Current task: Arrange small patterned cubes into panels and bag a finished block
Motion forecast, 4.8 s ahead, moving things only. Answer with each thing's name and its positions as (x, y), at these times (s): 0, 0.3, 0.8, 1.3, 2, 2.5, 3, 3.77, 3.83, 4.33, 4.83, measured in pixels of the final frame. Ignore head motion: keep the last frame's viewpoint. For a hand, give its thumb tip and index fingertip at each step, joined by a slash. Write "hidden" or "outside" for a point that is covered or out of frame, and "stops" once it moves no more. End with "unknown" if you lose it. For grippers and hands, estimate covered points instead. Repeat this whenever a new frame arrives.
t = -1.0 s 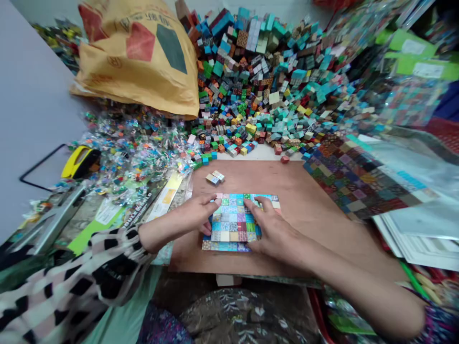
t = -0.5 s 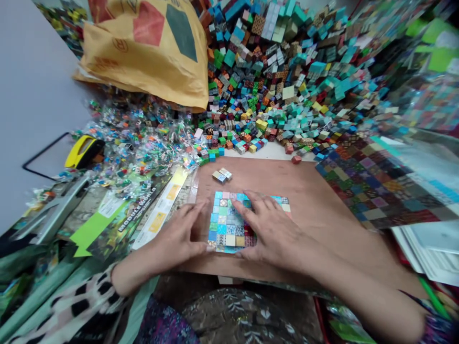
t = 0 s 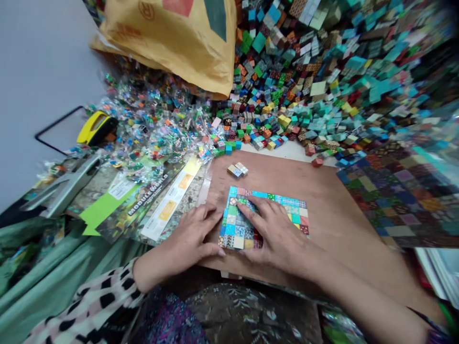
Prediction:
multicolored patterned cube panel: (244, 223) (242, 222) (242, 225) (252, 224) stops
left hand: (225, 252)/(227, 212) (226, 253)/(228, 212) (224, 257)/(226, 213) (233, 227)/(223, 194) (235, 225)/(225, 194) unknown
right hand: (245, 243)/(237, 207) (243, 244)/(234, 207) (239, 259)/(235, 210) (281, 225)/(286, 195) (266, 224)/(270, 195) (248, 254)/(247, 208) (252, 251)/(244, 208) (234, 256)/(238, 210) (234, 256)/(237, 210) (253, 197)/(253, 173) unknown

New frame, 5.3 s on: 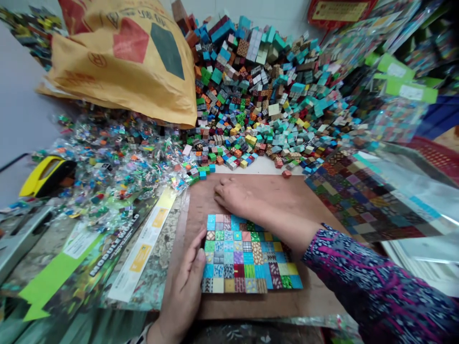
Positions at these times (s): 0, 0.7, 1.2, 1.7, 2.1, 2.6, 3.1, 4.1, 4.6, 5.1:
brown speckled cube block: hidden hidden hidden hidden hidden hidden hidden (251, 181) (239, 193) (240, 190)
right hand: (218, 195)/(217, 196) (232, 190)/(232, 183) (290, 174)/(289, 171) (281, 165)/(296, 160) (284, 166)/(293, 160) (280, 166)/(291, 159) (272, 162)/(285, 155) (251, 186)/(251, 177) (239, 199)/(235, 185) (266, 165)/(285, 160)

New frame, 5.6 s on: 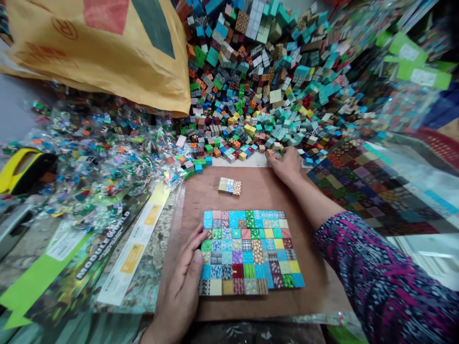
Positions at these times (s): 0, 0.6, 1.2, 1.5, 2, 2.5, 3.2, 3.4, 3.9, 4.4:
pink, green and brown cube cluster: (273, 156) (264, 176) (250, 190) (248, 191) (250, 190) (254, 190) stops
single cream cube: hidden (258, 166) (249, 179) (249, 178) (249, 178) (249, 178) (249, 178) (249, 177) (250, 176) (258, 173)
left hand: (198, 252)/(207, 234) (199, 252)/(207, 234) (198, 252)/(207, 234) (197, 250)/(205, 233) (227, 217)/(234, 203) (245, 198)/(250, 190) (245, 201)/(250, 191) stops
right hand: (272, 156)/(281, 151) (261, 178)/(266, 168) (248, 199)/(249, 180) (255, 190)/(257, 178) (246, 199)/(259, 205) (253, 196)/(261, 204) (262, 183)/(258, 183) (257, 177)/(245, 175) (259, 178)/(242, 180) (263, 176)/(256, 174)

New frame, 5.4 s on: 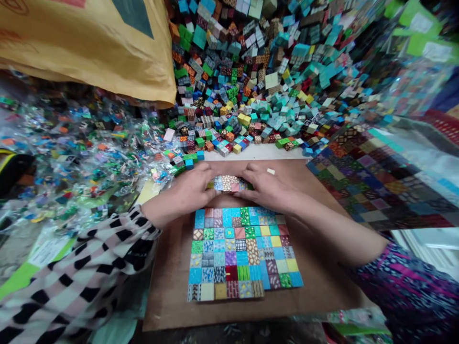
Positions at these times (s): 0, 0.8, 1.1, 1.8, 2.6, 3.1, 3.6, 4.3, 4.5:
small beige and blue-white cube block: (217, 183) (208, 215) (209, 215) (209, 216) (211, 216) hidden hidden hidden (206, 214)
brown speckled cube block: (226, 183) (220, 218) (221, 217) (221, 218) (220, 216) hidden hidden hidden (219, 213)
pink, green and brown cube cluster: (239, 184) (234, 215) (235, 215) (240, 216) (234, 214) (242, 211) stops
left hand: (216, 190)/(221, 181) (210, 206)/(216, 195) (204, 209)/(216, 196) (209, 220)/(213, 202) (214, 226)/(216, 203) (217, 222)/(226, 205) (234, 230)/(235, 207) (231, 229)/(234, 205) (206, 196)/(216, 182)
right hand: (235, 189)/(236, 183) (235, 212)/(228, 210) (243, 210)/(231, 212) (255, 212)/(243, 205) (224, 248)/(234, 203) (210, 297)/(221, 230) (202, 302)/(220, 233) (212, 305)/(224, 234) (288, 247)/(288, 210)

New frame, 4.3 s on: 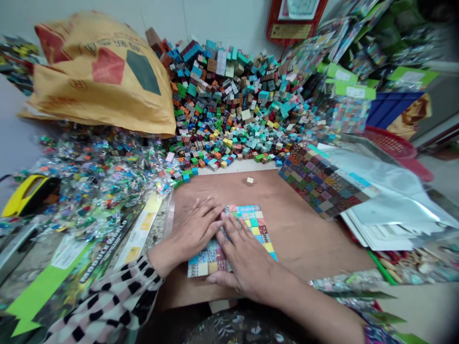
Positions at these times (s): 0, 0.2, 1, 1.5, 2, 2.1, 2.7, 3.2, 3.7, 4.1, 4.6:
left hand: (219, 220)/(223, 205) (200, 194)/(207, 187) (194, 181)/(208, 188) (195, 182)/(208, 189) (196, 183)/(209, 190) (196, 183)/(209, 190) (186, 188)/(203, 186) (185, 190)/(203, 187) (188, 191)/(204, 188) (179, 189)/(198, 187) (194, 184)/(198, 184)
right hand: (207, 276)/(215, 225) (261, 228)/(261, 203) (288, 218)/(282, 210) (287, 218)/(281, 209) (286, 207)/(279, 200) (287, 206)/(280, 201) (251, 235)/(255, 206) (230, 244)/(237, 213) (227, 243)/(234, 212) (278, 201)/(278, 190) (275, 199)/(271, 199)

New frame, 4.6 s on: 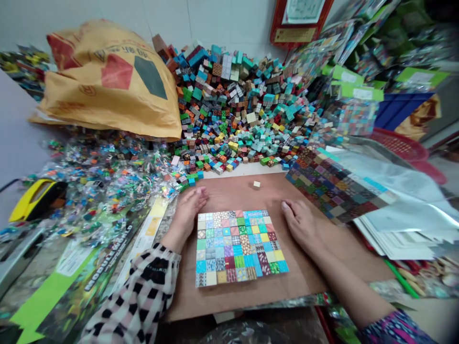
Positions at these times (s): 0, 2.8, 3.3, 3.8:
green and blue cube strip: (191, 180) hidden (180, 190) (185, 171)
right hand: (284, 204)/(279, 204) (140, 208)/(132, 198) (186, 196)/(176, 193) (189, 176)/(182, 171)

